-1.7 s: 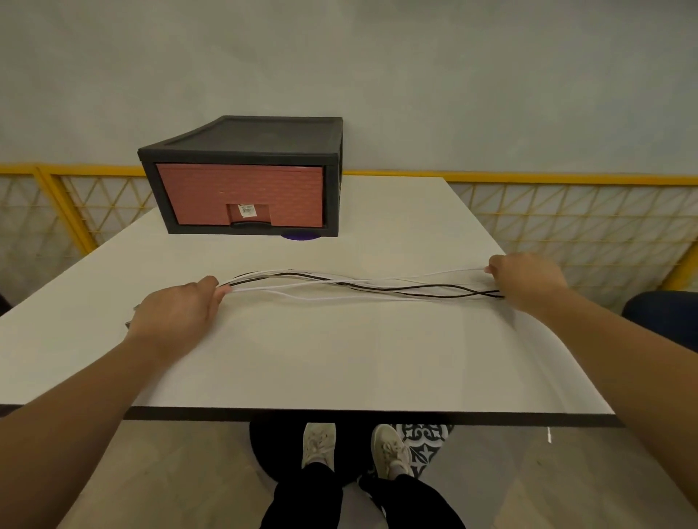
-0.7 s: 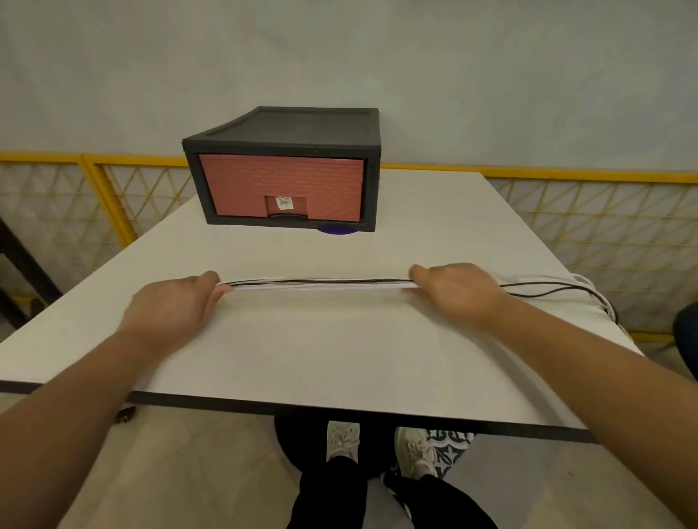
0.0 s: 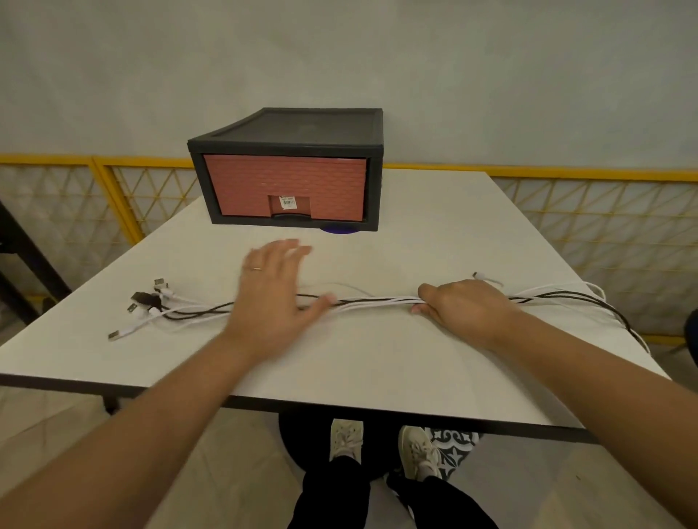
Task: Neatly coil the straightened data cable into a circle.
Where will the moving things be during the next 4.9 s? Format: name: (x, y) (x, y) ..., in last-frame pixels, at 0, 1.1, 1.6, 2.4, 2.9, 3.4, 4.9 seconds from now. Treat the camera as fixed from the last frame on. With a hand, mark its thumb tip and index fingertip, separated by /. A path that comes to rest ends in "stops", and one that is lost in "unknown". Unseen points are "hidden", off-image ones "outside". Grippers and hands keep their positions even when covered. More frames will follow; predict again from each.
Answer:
bundle of white and black data cables: (382, 301) (399, 290) (368, 293) (379, 298) (376, 297) (379, 294) (368, 290)
left hand: (331, 291)/(309, 251) (318, 287)/(290, 304) (321, 289)/(292, 302) (321, 290)/(296, 302) (316, 287)/(292, 303) stops
right hand: (414, 305)/(433, 302) (462, 286)/(482, 303) (393, 285)/(380, 284) (405, 291)/(400, 297) (489, 268)/(484, 279) (501, 275)/(493, 278) (388, 288)/(389, 293)

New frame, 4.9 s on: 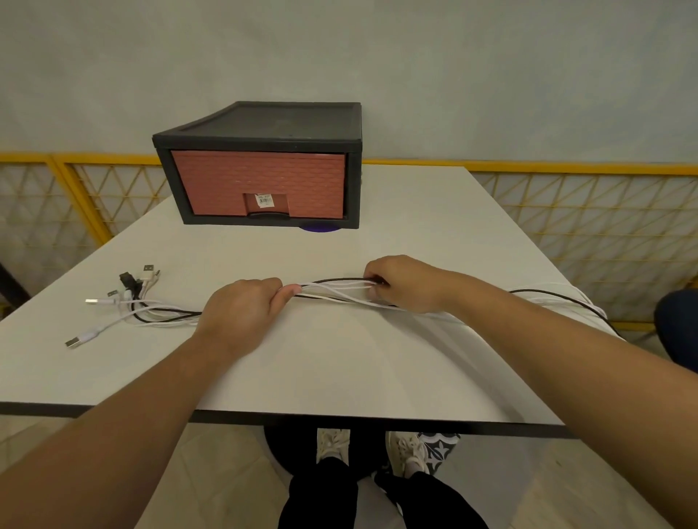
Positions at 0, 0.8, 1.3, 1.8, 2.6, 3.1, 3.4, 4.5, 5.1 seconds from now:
bundle of white and black data cables: (349, 290) (351, 295) (366, 294) (362, 293) (329, 286) (366, 280) (353, 294) (343, 300) (344, 288)
left hand: (294, 285)/(268, 305) (295, 289)/(270, 306) (292, 284)/(266, 308) (289, 284)/(264, 307) (287, 279)/(266, 301) (284, 275)/(262, 295) (263, 279)/(241, 301) (351, 299)/(311, 316) (328, 282)/(296, 306)
right hand: (370, 288)/(372, 293) (389, 292)/(386, 294) (464, 285)/(464, 289) (503, 289)/(503, 293) (341, 289)/(355, 283) (474, 283)/(477, 285) (459, 308)/(479, 312) (464, 301)/(467, 303) (464, 313)/(492, 312)

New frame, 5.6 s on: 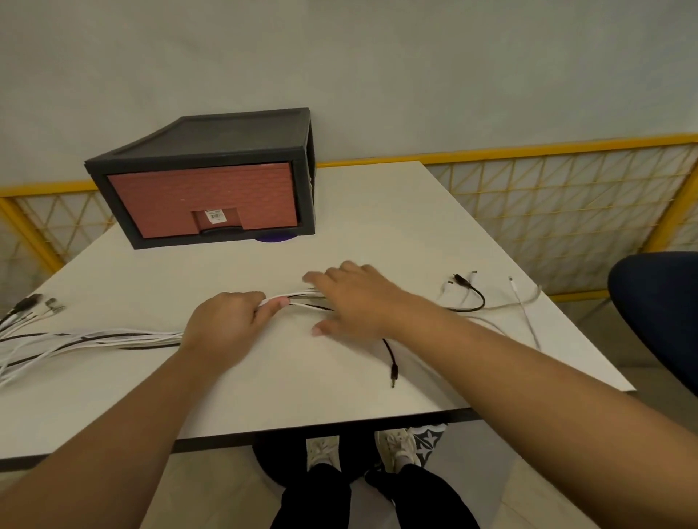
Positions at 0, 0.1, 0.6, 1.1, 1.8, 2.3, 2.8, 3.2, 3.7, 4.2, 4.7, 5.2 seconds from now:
bundle of white and black data cables: (174, 339) (174, 337) (193, 338) (184, 336) (193, 336) stops
left hand: (282, 296)/(251, 321) (283, 292)/(249, 321) (313, 304)/(301, 290) (303, 300)/(274, 316) (302, 299)/(277, 315) (300, 297)/(275, 316) stops
right hand: (312, 322)/(307, 277) (314, 302)/(309, 291) (309, 303)/(310, 301) (419, 267)/(423, 280) (437, 270)/(466, 282) (459, 249)/(458, 246) (421, 278)/(406, 276) (435, 286)/(423, 283) (479, 256)/(484, 278) (532, 266)/(561, 285) (393, 264)/(379, 248) (354, 287)/(369, 283)

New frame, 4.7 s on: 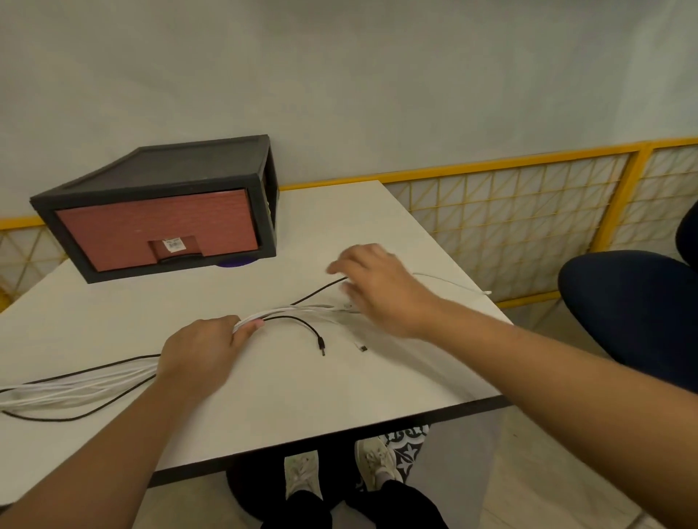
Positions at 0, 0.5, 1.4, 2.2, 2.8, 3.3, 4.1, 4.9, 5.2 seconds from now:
bundle of white and black data cables: (142, 369) (142, 369) (140, 371) (152, 367) (279, 287) (224, 292) (289, 222) (254, 290) (269, 262)
left hand: (256, 321)/(234, 341) (254, 316)/(231, 343) (257, 320)/(231, 342) (265, 326)/(273, 274) (154, 326)/(134, 347) (228, 295)/(201, 312) (188, 271)/(171, 305) (239, 284)/(224, 329) (252, 294)/(230, 329)
right hand: (343, 282)/(330, 267) (310, 306)/(326, 301) (399, 300)/(410, 310) (275, 306)/(264, 297) (371, 264)/(391, 264) (228, 305)/(244, 299) (327, 220)/(345, 226) (251, 295)/(227, 279) (256, 280)/(269, 276)

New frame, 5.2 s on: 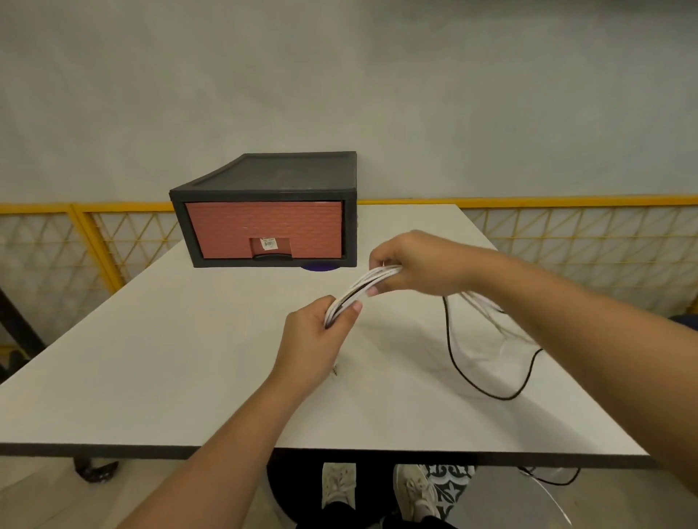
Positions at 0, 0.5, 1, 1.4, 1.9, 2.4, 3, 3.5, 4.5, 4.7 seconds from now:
bundle of white and black data cables: (376, 275) (399, 269) (401, 256) (404, 250) (375, 276) (367, 273) (377, 268) (383, 269) (376, 255) (354, 269)
left hand: (354, 302)/(332, 331) (368, 322)/(346, 337) (370, 328)/(349, 324) (368, 337)/(355, 324) (370, 340)/(353, 337) (369, 335)/(357, 332) (357, 320)/(366, 320) (365, 330)/(352, 313) (353, 272)/(354, 303) (350, 246)/(351, 291)
right hand: (363, 289)/(375, 288) (381, 291)/(400, 280) (384, 276)/(399, 265) (386, 269)/(401, 258) (367, 261)/(368, 267) (361, 264)/(359, 265) (372, 251)/(372, 252) (375, 253)/(377, 256) (381, 236)/(384, 242) (346, 270)/(333, 249)

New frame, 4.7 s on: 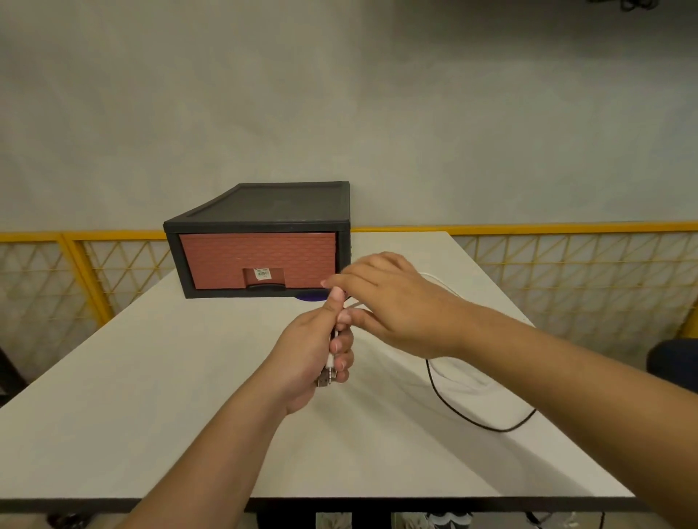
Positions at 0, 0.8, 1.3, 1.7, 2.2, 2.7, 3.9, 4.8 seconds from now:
bundle of white and black data cables: (349, 305) (349, 306) (340, 316) (361, 336) (383, 331) (384, 320) (367, 341) (368, 317)
left hand: (345, 283)/(346, 329) (342, 252)/(350, 259) (355, 285)/(368, 288) (364, 313)/(351, 335) (405, 304)/(389, 352) (405, 334)/(394, 360) (366, 302)/(358, 353) (363, 284)/(356, 312)
right hand: (341, 306)/(327, 284) (351, 337)/(352, 327) (346, 369)/(356, 369) (360, 343)/(359, 331) (380, 352)/(359, 309) (390, 326)/(368, 328) (383, 310)/(388, 321) (379, 282)/(388, 290)

